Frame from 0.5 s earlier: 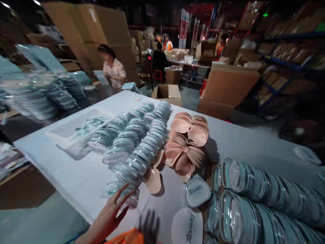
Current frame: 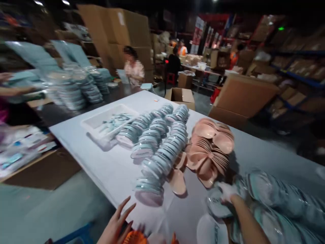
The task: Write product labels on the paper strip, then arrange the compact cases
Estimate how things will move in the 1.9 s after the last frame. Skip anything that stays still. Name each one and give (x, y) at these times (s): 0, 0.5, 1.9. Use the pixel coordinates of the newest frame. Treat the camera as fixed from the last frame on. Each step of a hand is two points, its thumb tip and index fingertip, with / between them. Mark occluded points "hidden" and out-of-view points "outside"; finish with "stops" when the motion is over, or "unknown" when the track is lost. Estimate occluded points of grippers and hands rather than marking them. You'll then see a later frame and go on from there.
light blue oval compact case with clear lid: (191, 180) (153, 162) (148, 109)
left hand: (130, 218)/(137, 204) (61, 192)/(70, 183) (127, 137)/(136, 127)

